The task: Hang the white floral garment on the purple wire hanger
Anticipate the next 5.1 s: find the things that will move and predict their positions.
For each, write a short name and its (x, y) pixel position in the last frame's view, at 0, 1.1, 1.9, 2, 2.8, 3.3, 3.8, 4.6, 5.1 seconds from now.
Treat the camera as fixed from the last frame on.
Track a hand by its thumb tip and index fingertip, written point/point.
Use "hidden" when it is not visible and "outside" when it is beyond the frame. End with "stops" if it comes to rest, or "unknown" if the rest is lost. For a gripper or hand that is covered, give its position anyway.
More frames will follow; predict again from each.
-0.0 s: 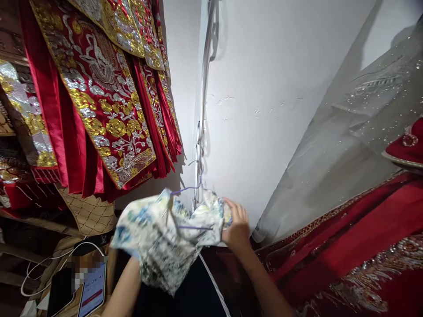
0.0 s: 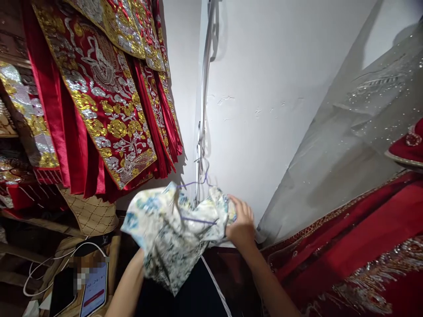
white floral garment: (173, 233) (181, 218) (179, 220) (178, 217) (179, 204) (192, 218) (199, 211) (197, 259) (186, 228)
purple wire hanger: (197, 190) (199, 173) stops
left hand: (167, 216)/(171, 217) (172, 243)/(176, 238) (151, 242)/(143, 233) (169, 248)/(164, 238) (181, 245)/(180, 250) (196, 184)/(198, 183) (166, 210)/(166, 217) (197, 222)/(206, 214) (161, 233)/(159, 233)
right hand: (227, 218)/(228, 196) (193, 236)/(190, 248) (201, 244)/(205, 256) (196, 248)/(198, 261) (221, 182)/(221, 189) (199, 193)/(197, 201) (182, 244)/(180, 260) (202, 234)/(198, 232) (215, 193)/(212, 184)

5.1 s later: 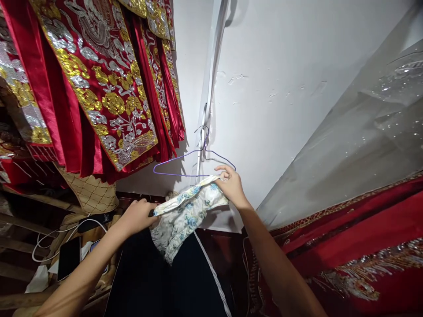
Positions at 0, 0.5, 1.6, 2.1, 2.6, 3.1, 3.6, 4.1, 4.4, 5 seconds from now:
white floral garment: (185, 213) (184, 212) (199, 210) (204, 206) (201, 199) (207, 209) (128, 244) (188, 193) (193, 204) (182, 202)
purple wire hanger: (198, 158) (198, 158) (211, 162) (207, 157) (207, 157) (224, 149) (165, 178) (202, 140) (198, 159) (198, 159)
left hand: (160, 216)/(159, 216) (156, 200)/(156, 200) (176, 166)/(184, 163) (172, 157)/(171, 157) (166, 162)/(158, 167) (197, 168)/(197, 145) (177, 150)/(193, 173) (155, 167)/(171, 171) (179, 213)/(176, 204) unknown
right hand: (216, 181)/(214, 172) (220, 190)/(216, 191) (245, 191)/(256, 169) (259, 170)/(252, 184) (262, 172)/(246, 175) (269, 202)/(259, 198) (216, 187)/(214, 175) (248, 155)/(241, 157) (256, 185)/(246, 186) (191, 207)/(190, 220)

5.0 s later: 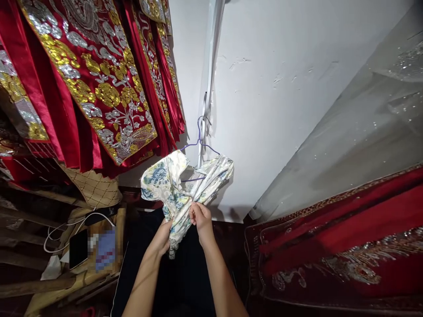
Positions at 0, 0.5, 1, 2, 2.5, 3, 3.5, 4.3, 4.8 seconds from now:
white floral garment: (184, 195) (184, 195) (185, 189) (184, 190) (182, 199) (189, 190) (196, 207) (200, 243) (185, 222)
right hand: (193, 200)/(192, 212) (208, 203)/(207, 212) (194, 208)/(192, 220) (198, 157)/(196, 168) (199, 165)/(197, 173) (188, 207)/(189, 220) (195, 241)/(200, 254) (203, 229)/(204, 229) (213, 180)/(209, 180)

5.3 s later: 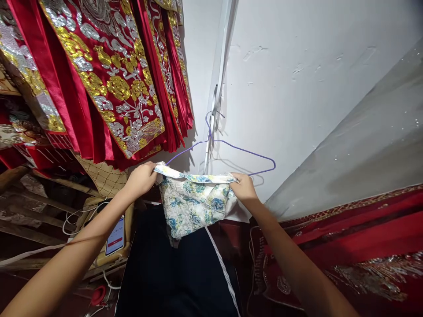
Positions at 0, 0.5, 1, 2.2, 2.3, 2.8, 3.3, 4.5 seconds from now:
white floral garment: (193, 201) (196, 203) (193, 202) (205, 186) (209, 181) (131, 236) (193, 176) (185, 186)
purple wire hanger: (211, 151) (211, 151) (212, 150) (207, 144) (200, 137) (165, 178) (214, 133) (212, 146)
left hand: (156, 171)/(160, 172) (161, 164)/(163, 169) (176, 152)/(184, 148) (171, 147)/(171, 156) (170, 142)/(168, 152) (184, 149)/(190, 171) (162, 168)/(171, 171) (190, 212)/(189, 204)
right hand: (232, 184)/(230, 186) (233, 183)/(235, 187) (225, 187)/(224, 190) (279, 159)/(247, 158) (292, 153)/(248, 152) (202, 204)/(202, 172) (239, 171)/(245, 150) (202, 205)/(203, 217)

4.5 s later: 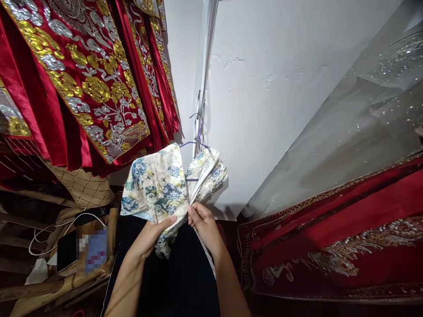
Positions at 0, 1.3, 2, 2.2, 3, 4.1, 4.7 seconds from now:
white floral garment: (172, 189) (174, 184) (179, 185) (197, 192) (185, 252) (181, 201) (191, 204)
purple wire hanger: (196, 151) (196, 151) (196, 151) (196, 151) (196, 151) (196, 151) (205, 152)
left hand: (177, 216)/(177, 207) (175, 206)/(176, 204) (134, 170)/(140, 174) (165, 200)/(165, 205) unknown
right hand: (189, 207)/(190, 219) (198, 159)/(195, 166) (184, 204)/(182, 213) (183, 214)/(182, 226) (195, 256)/(187, 239) (214, 183)/(214, 186) (233, 189)/(240, 166)

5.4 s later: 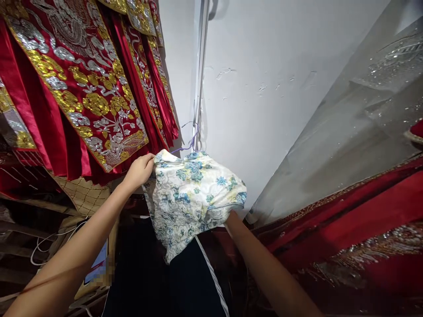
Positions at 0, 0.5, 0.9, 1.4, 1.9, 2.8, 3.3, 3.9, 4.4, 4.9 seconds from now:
white floral garment: (190, 195) (194, 195) (201, 193) (152, 238) (175, 190) (188, 191) (186, 189) (184, 187) (184, 192) (181, 195)
purple wire hanger: (190, 151) (190, 152) (207, 134) (168, 199) (173, 138) (181, 155) stops
left hand: (155, 161)/(158, 162) (163, 192)/(163, 186) (165, 171)/(168, 160) (143, 215)/(153, 223) (148, 183)/(151, 174) (186, 220)/(190, 227) (188, 224)/(196, 224) (189, 219)/(180, 212) (187, 169)/(171, 168) (183, 179)/(178, 178)

